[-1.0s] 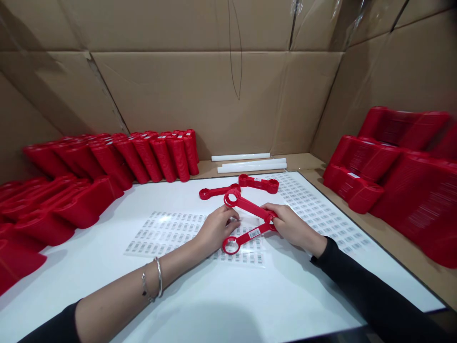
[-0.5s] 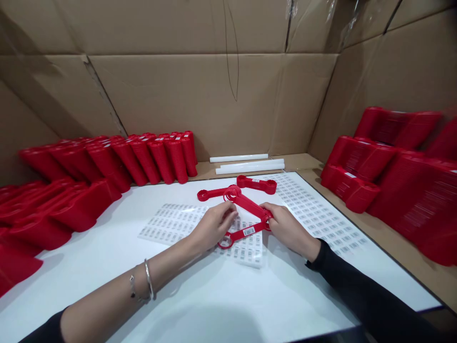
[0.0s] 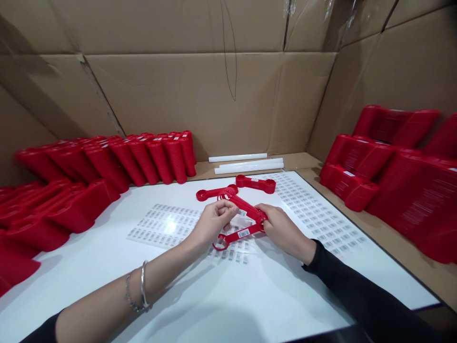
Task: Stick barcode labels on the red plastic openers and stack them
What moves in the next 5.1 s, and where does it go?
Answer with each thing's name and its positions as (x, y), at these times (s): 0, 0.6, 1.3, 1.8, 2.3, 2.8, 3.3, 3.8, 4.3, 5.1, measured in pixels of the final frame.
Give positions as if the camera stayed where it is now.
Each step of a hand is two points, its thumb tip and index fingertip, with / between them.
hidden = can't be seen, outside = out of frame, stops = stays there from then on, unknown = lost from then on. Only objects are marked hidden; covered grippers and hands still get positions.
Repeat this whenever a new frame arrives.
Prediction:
bunch of red plastic openers: (244, 219) (242, 223) (239, 228) (235, 228) (243, 212) (240, 222) (240, 224) (241, 224) (243, 215) (237, 230)
clear sheet of barcode labels: (189, 233) (189, 233) (189, 233) (189, 233) (189, 233) (189, 233) (186, 234) (184, 240) (197, 223) (197, 223)
small barcode sticker: (239, 211) (242, 214) (239, 214) (236, 215) (244, 212) (241, 230) (240, 231) (241, 231) (243, 223) (235, 233)
small barcode sticker: hidden hidden hidden hidden hidden hidden hidden hidden (231, 211) (241, 215)
left hand: (241, 208)/(238, 214) (241, 209)/(237, 216) (240, 214)/(235, 213) (226, 201)/(227, 192) (221, 204)/(224, 204) (225, 219)/(225, 217) (224, 219)/(223, 219) (224, 217)/(225, 208) (230, 209)/(227, 214) (240, 212)/(235, 218)
right hand: (267, 223)/(252, 220) (263, 224)/(248, 223) (261, 230)/(245, 227) (260, 231)/(240, 226) (268, 219)/(250, 210) (268, 225)/(246, 216) (265, 226)/(245, 219) (264, 225)/(245, 219) (268, 222)/(250, 214) (261, 228)/(241, 220)

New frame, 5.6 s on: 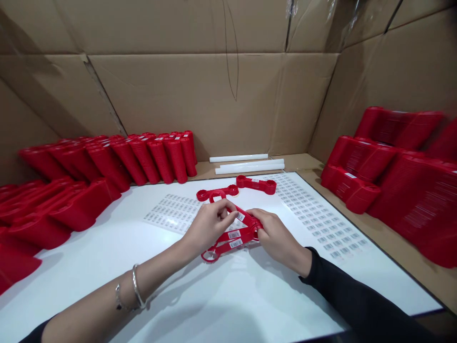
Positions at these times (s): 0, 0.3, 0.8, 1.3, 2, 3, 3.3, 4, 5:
bunch of red plastic openers: (236, 232) (236, 234) (232, 231) (244, 218) (239, 228) (240, 228) (241, 226) (235, 233) (235, 238)
clear sheet of barcode labels: (196, 223) (196, 223) (196, 223) (196, 223) (192, 243) (192, 241) (198, 234) stops
small barcode sticker: (240, 216) (236, 214) (238, 216) (246, 224) (242, 232) (242, 235) (244, 230) hidden hidden
small barcode sticker: hidden hidden hidden hidden hidden hidden (228, 216) (240, 215) (237, 214)
left hand: (239, 213)/(235, 218) (241, 217)/(232, 207) (220, 197)/(224, 195) (221, 213)/(226, 210) (227, 220)/(226, 220) (228, 221)/(227, 220) (228, 217)/(225, 221) (239, 212)/(235, 219) (239, 214)/(230, 195)
right hand: (259, 230)/(240, 220) (257, 232)/(240, 226) (261, 234)/(237, 222) (270, 221)/(249, 210) (266, 229)/(242, 217) (265, 229)/(243, 217) (266, 226)/(245, 216) (260, 230)/(239, 222) (260, 234)/(237, 223)

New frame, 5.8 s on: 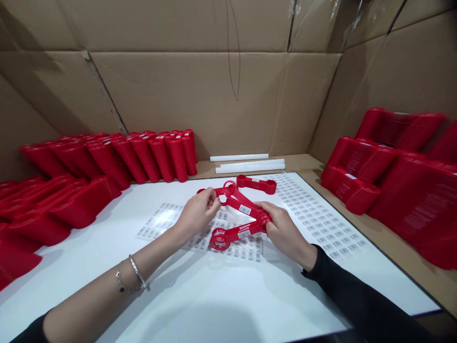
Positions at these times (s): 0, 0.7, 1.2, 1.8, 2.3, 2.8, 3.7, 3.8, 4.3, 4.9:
clear sheet of barcode labels: (199, 232) (199, 232) (215, 243) (201, 239) (201, 242) (201, 238) (202, 233) stops
small barcode sticker: (245, 210) (244, 213) (244, 226) (241, 232) (242, 233) (242, 231) hidden hidden hidden hidden
left hand: (218, 200)/(214, 206) (217, 209)/(217, 207) (217, 226)/(227, 230) (227, 223)/(226, 226) (227, 223)/(227, 221) (225, 222)/(228, 220) (243, 207)/(238, 213) (244, 206)/(238, 212) stops

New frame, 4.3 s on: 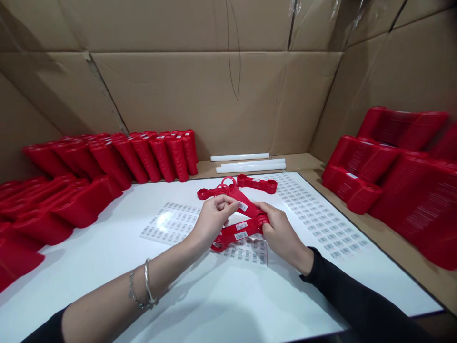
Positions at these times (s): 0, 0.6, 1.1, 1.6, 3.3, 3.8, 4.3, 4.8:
bunch of red plastic openers: (243, 219) (242, 222) (239, 228) (238, 231) (240, 226) (236, 236) stops
left hand: (244, 203)/(238, 209) (242, 204)/(238, 212) (243, 209)/(233, 205) (241, 209)/(233, 190) (215, 218)/(226, 207) (227, 219)/(227, 214) stops
right hand: (265, 226)/(245, 207) (264, 226)/(244, 207) (262, 229)/(241, 209) (263, 231)/(241, 211) (267, 226)/(244, 209) (263, 232)/(238, 217) stops

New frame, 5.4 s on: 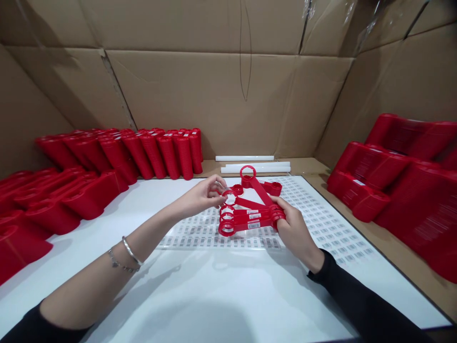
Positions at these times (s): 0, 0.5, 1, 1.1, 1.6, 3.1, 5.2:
bunch of red plastic openers: (252, 210) (247, 220) (244, 226) (244, 227) (242, 230) (239, 236) (240, 235)
clear sheet of barcode labels: (220, 230) (211, 229) stops
small barcode sticker: (228, 195) (236, 187) (248, 207) (248, 207) (246, 207) (239, 231) (239, 232)
left hand: (228, 198)/(225, 190) (235, 187)/(230, 190) (247, 202)/(243, 210) (247, 202)/(243, 209) (246, 206)/(242, 208) (223, 214)/(226, 211) (226, 215)/(232, 212)
right hand: (278, 220)/(260, 199) (273, 227)/(252, 206) (271, 230)/(250, 209) (270, 230)/(250, 209) (269, 231)/(248, 209) (269, 235)/(243, 216) (269, 233)/(245, 215)

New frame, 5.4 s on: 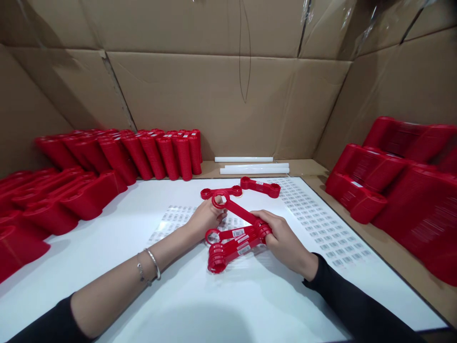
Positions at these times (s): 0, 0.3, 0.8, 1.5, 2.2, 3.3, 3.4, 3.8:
bunch of red plastic openers: (239, 234) (241, 230) (240, 231) (239, 234) (239, 235) (245, 219) (245, 218) (245, 224)
small barcode sticker: hidden (225, 202) (243, 209) (245, 210) (244, 207) (249, 204) (250, 203) hidden
right hand: (268, 235)/(244, 216) (271, 232)/(249, 214) (268, 231)/(246, 211) (267, 234)/(245, 212) (268, 235)/(244, 212) (272, 228)/(252, 205) stops

